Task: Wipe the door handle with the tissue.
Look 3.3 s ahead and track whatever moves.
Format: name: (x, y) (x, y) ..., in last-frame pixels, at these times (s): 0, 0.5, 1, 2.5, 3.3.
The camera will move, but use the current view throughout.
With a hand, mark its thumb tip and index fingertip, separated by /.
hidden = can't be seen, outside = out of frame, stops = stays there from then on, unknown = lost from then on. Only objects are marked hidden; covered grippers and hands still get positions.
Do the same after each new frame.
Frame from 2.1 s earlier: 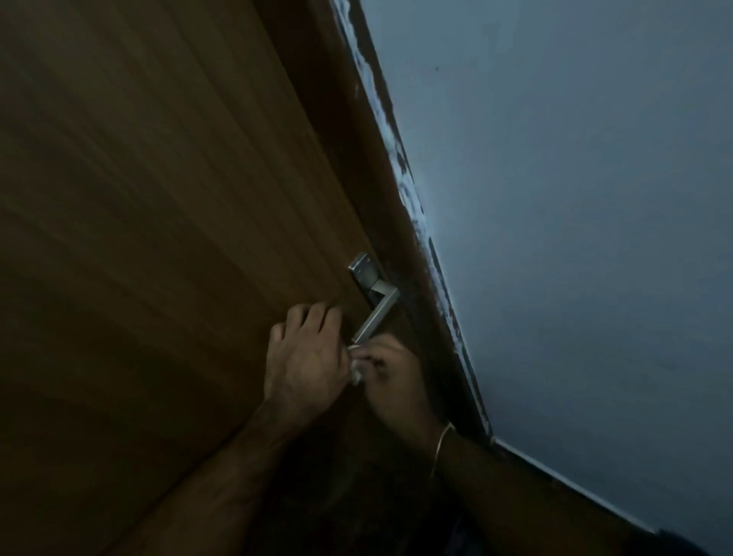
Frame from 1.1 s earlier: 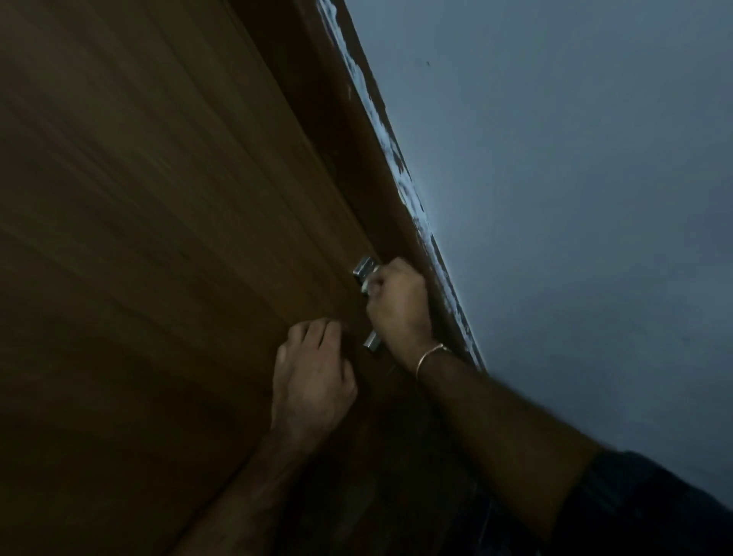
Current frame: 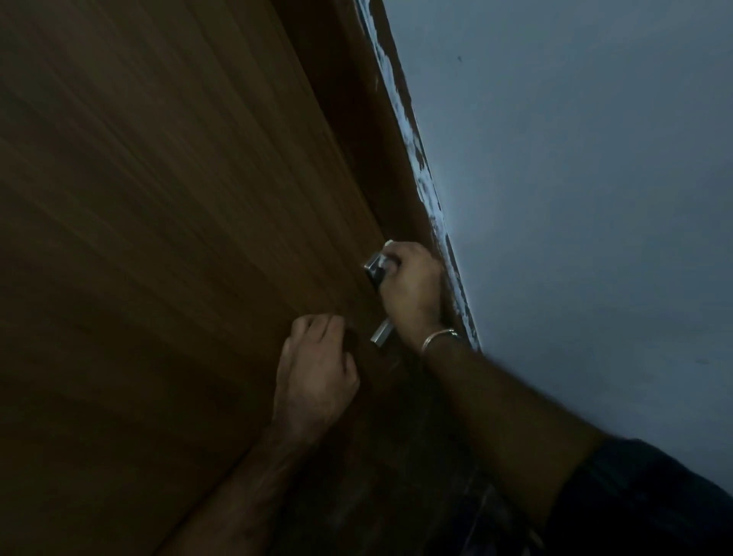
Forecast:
crumpled white tissue: (386, 254) (385, 266) (427, 303) (426, 300) (417, 302)
left hand: (348, 346)/(350, 315) (347, 342)/(352, 312) (350, 342)/(354, 315) (348, 348)/(351, 318) (363, 346)/(369, 315)
right hand: (397, 263)/(392, 247) (390, 270)/(384, 254) (433, 305)/(426, 298) (440, 300)/(420, 295) (421, 306)/(419, 288)

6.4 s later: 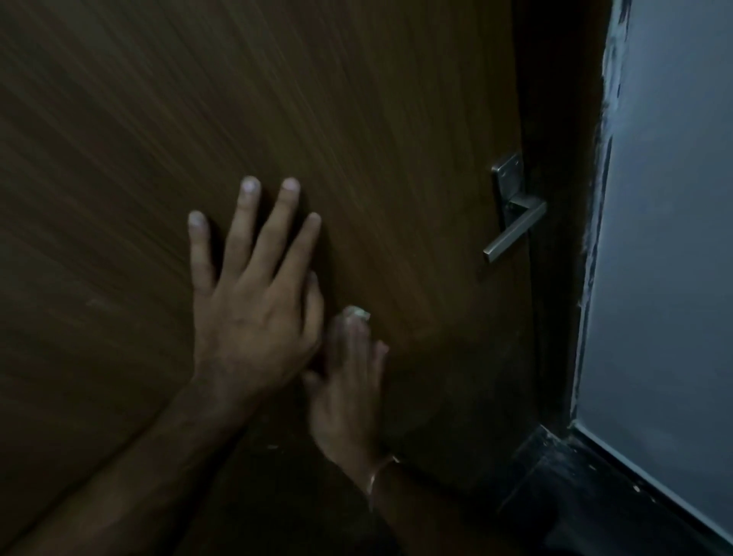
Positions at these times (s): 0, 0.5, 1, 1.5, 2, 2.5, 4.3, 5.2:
crumpled white tissue: (357, 314) (428, 279) (495, 246) (559, 215) (493, 236) (486, 287) (434, 239) (545, 221)
left hand: (310, 276)/(305, 216) (363, 301)/(363, 245) (490, 247)/(495, 204) (507, 227)/(502, 204) (490, 240)/(490, 229) (425, 307)/(430, 290) (406, 368)/(391, 359) (504, 254)/(501, 208)
right hand: (314, 364)/(339, 317) (460, 294)/(483, 285) (549, 204)/(536, 185) (557, 227)/(576, 211) (503, 263)/(501, 242) (487, 300)/(487, 287) (421, 237)/(438, 217) (526, 227)/(527, 214)

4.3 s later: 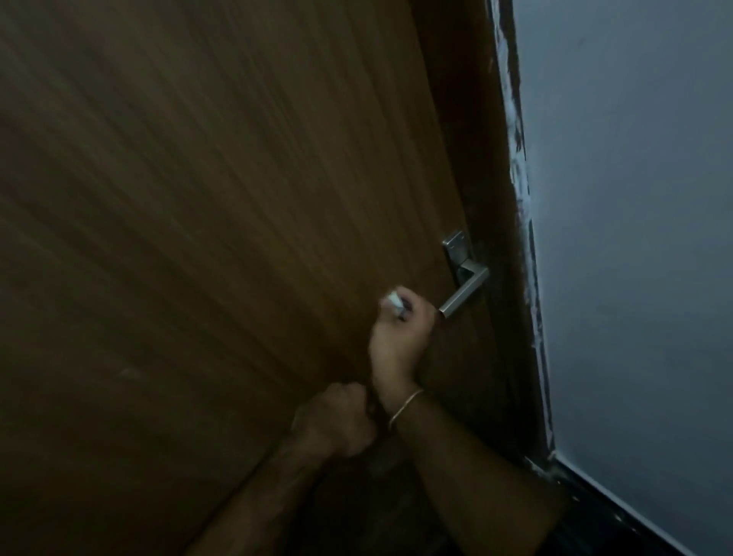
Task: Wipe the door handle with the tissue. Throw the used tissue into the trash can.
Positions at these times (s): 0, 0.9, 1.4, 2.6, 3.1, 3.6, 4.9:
crumpled white tissue: (396, 303) (488, 284) (473, 310) (659, 461) outside hidden hidden
left hand: (374, 413)/(363, 405) (451, 315)/(448, 277) (454, 319)/(451, 287) (644, 455)/(630, 438) outside unknown
right hand: (386, 301)/(399, 285) (473, 289)/(474, 277) (465, 316)/(464, 307) (704, 469)/(697, 439) outside unknown

